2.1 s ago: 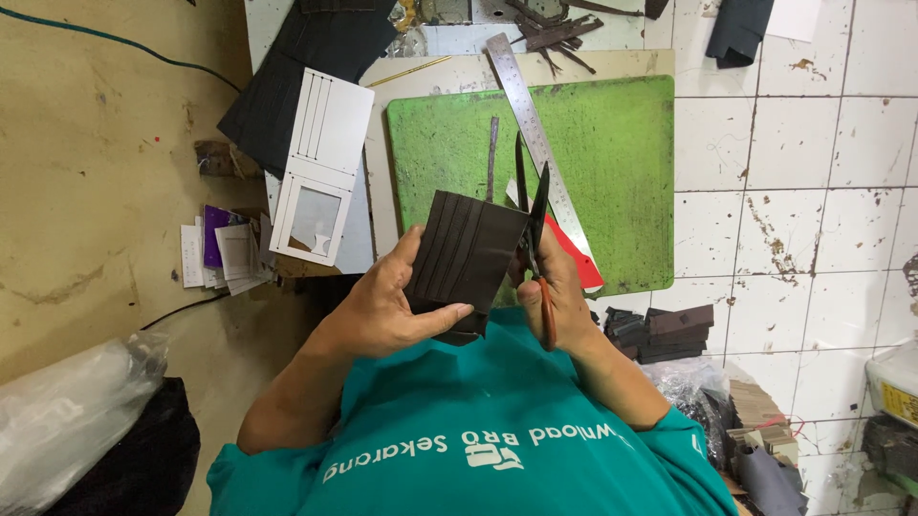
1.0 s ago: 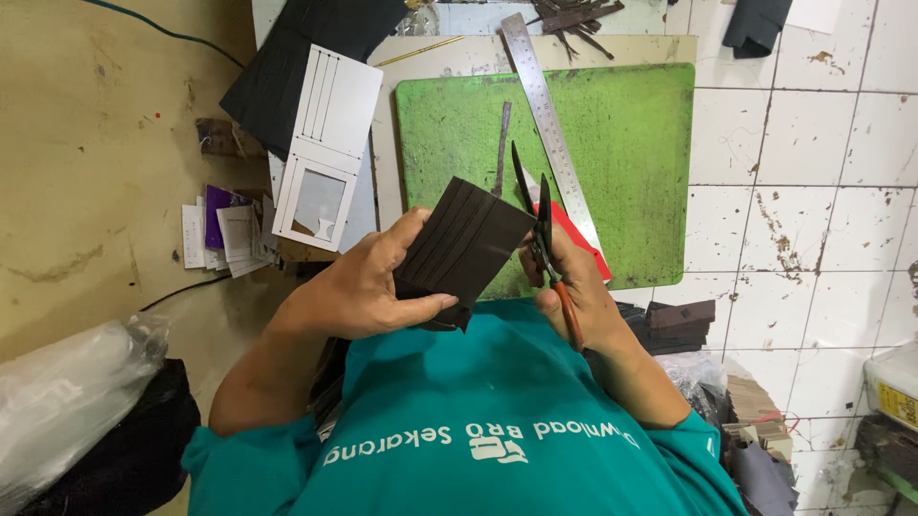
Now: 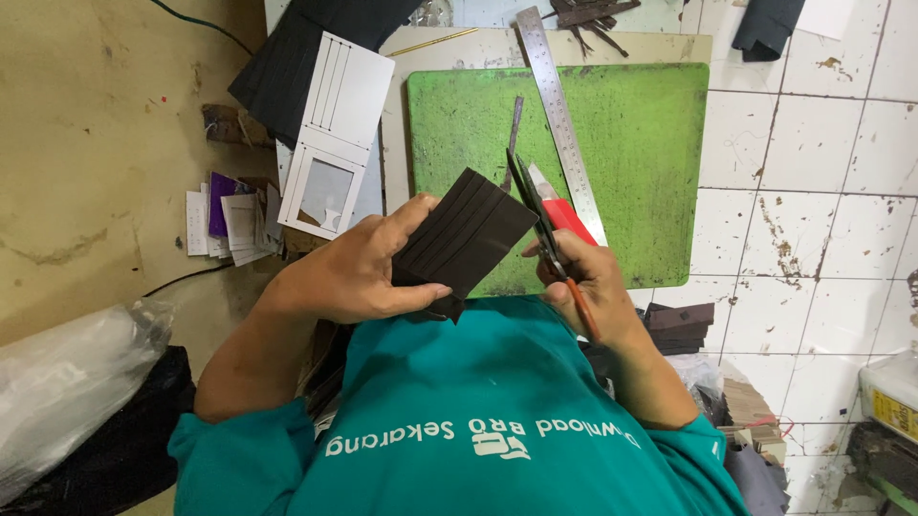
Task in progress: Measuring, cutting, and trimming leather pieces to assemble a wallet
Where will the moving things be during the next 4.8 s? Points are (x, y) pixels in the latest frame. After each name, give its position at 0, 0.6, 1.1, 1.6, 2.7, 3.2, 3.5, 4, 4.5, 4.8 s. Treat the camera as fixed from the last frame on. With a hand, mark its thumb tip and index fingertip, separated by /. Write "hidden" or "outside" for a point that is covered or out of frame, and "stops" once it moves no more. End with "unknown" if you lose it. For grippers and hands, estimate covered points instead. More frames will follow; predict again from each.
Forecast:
dark brown leather wallet panel: (463, 242) (433, 211) (416, 185) (406, 211) (417, 200) (407, 206) (398, 208) stops
scissors with copper-colored handles: (552, 249) (635, 149) (620, 125) stops
steel ruler: (564, 136) (564, 136) (564, 136) (564, 136) (557, 167) (473, 197) (482, 192) stops
red utility knife: (569, 225) (569, 225) (569, 225) (569, 225) (592, 276) (516, 304) stops
left hand: (438, 293)/(459, 216) (442, 272)/(442, 180) (388, 200)/(352, 172) (412, 228)/(397, 210) (436, 177)/(435, 164) (443, 176)/(432, 152) (478, 209)/(472, 152) (481, 208)/(478, 154) (482, 212)/(478, 153) (494, 220)/(477, 153)
right hand: (544, 294)/(525, 254) (622, 164)/(640, 126) (494, 180)/(503, 174) (567, 159)/(586, 138) (544, 297)/(581, 246) (498, 313)/(512, 273) stops

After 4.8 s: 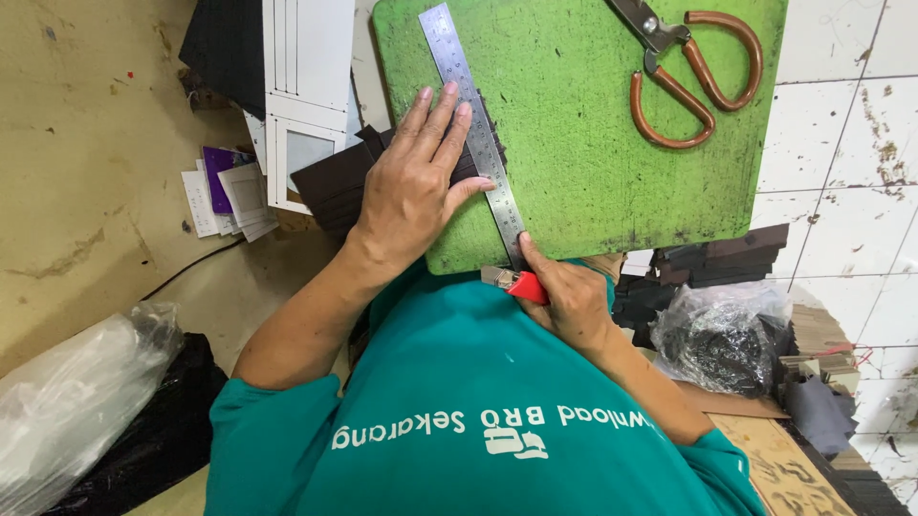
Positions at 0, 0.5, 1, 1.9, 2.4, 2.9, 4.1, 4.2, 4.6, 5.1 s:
steel ruler: (483, 143) (494, 162) stops
red utility knife: (526, 287) (553, 276) (522, 165) outside outside outside (492, 161) (487, 151) (471, 149) (527, 234)
right hand: (518, 287)/(526, 241) (528, 280)/(550, 236) (536, 214)/(545, 149) outside outside outside (527, 211)/(524, 149) (523, 202)/(519, 136) (525, 210)/(507, 146) (573, 294)/(555, 232)

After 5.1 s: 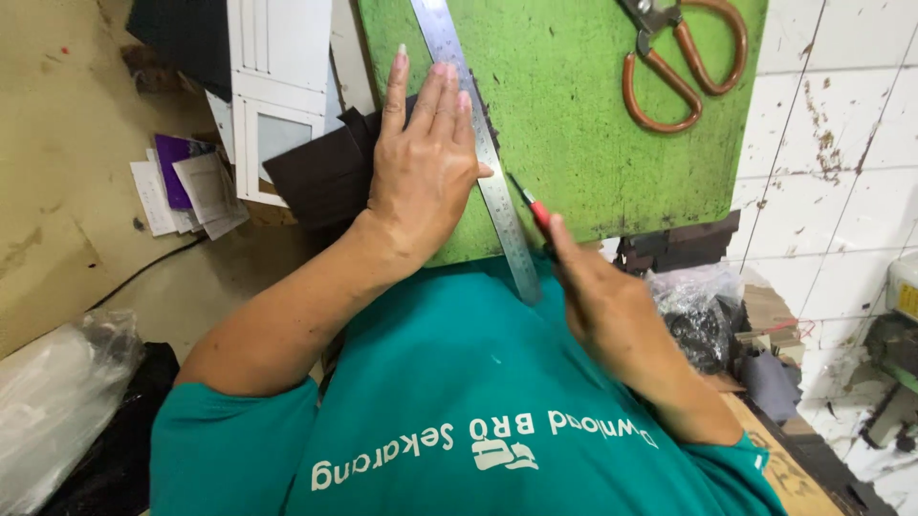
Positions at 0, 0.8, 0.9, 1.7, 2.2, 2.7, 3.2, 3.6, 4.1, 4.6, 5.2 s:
dark brown leather wallet panel: (370, 159) (370, 159) (370, 159) (370, 159) (384, 150) (433, 180) (435, 176) (449, 187) (450, 198) (450, 201) (464, 221)
scissors with copper-colored handles: (654, 20) (654, 20) (654, 20) (654, 20) (654, 20) (654, 20) (622, 143) (559, 254) (552, 232) stops
steel ruler: (480, 143) (480, 143) (480, 143) (480, 143) (476, 125) (543, 100) stops
red utility knife: (542, 219) (530, 225) (535, 228) (517, 173) (544, 246) (608, 175) stops
left hand: (494, 170)/(467, 89) (494, 174)/(467, 92) (493, 173)/(468, 91) (485, 164)/(470, 102) (457, 179)/(415, 90) (442, 169)/(444, 152) (423, 174)/(435, 111) (446, 184)/(466, 128) (448, 197)/(471, 145) (440, 198)/(462, 154) (460, 218)/(485, 178)
right hand: (572, 282)/(558, 219) (551, 290)/(541, 233) (560, 302)/(548, 235) (540, 250)/(529, 167) (525, 269)/(546, 223) (640, 136)/(667, 86) (589, 227)/(598, 173) (563, 312)/(526, 272) (550, 290)/(522, 242) (540, 293)/(522, 250) (542, 288)/(528, 262)

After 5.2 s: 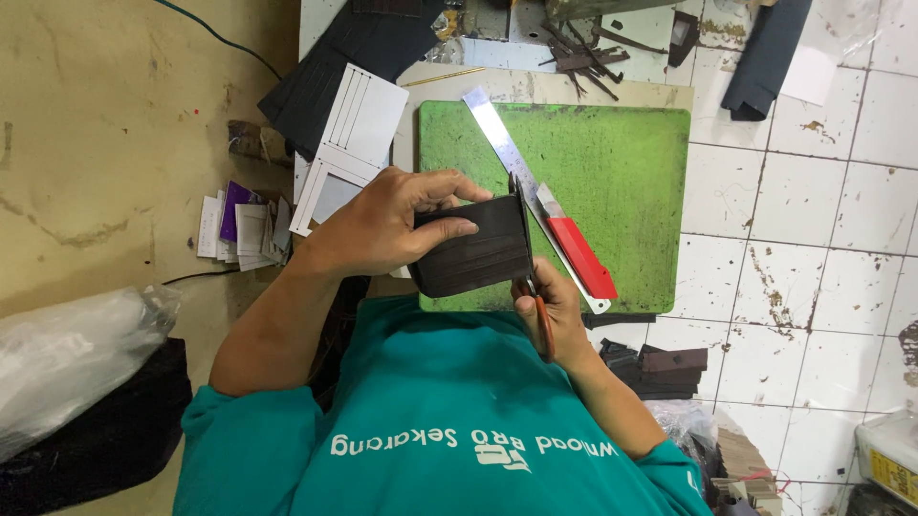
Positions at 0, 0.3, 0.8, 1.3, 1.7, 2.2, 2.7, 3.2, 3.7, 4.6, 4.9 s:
dark brown leather wallet panel: (468, 247) (465, 255) (454, 280) (450, 283) (446, 285) stops
scissors with copper-colored handles: (528, 275) (531, 273) (523, 281) (521, 286) stops
left hand: (469, 225)/(489, 202) (470, 234)/(490, 210) (466, 255)/(498, 231) (463, 260)/(493, 243) (460, 260)/(490, 247) (460, 261)/(487, 251) (459, 260)/(488, 252) (456, 262)/(484, 250) (454, 265)/(480, 260) (457, 262)/(487, 259) (459, 262)/(490, 258)
right hand: (518, 298)/(509, 291) (522, 297)/(517, 293) (516, 311)/(498, 289) (513, 317)/(500, 293) (514, 317)/(502, 292) (511, 320)/(502, 297) (510, 319)/(498, 295) (509, 321)/(501, 298) (512, 323)/(509, 306) (524, 329)/(503, 303) (525, 327)/(487, 289)

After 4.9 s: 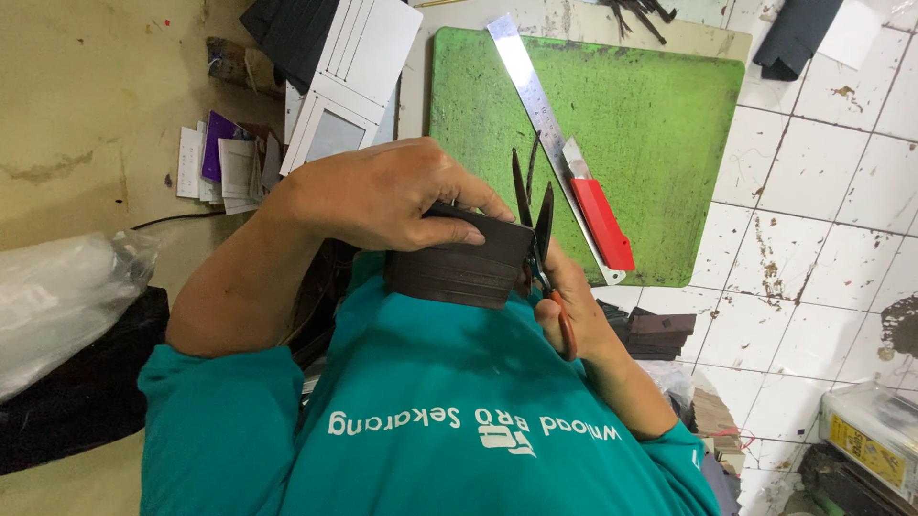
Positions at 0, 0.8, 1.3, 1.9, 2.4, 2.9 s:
dark brown leather wallet panel: (458, 261) (447, 265) (444, 257) (457, 156) (466, 157) outside
scissors with copper-colored handles: (539, 264) (546, 270) (556, 266) (673, 122) (651, 105) (651, 105)
left hand: (480, 233)/(515, 230) (478, 238)/(487, 238) (475, 231)/(474, 236) (511, 231)/(518, 213) (451, 171)/(417, 144) outside
right hand: (547, 308)/(503, 259) (550, 323)/(533, 287) (555, 317)/(534, 279) (649, 147)/(684, 100) (575, 175)/(566, 151) (535, 211)/(528, 206)

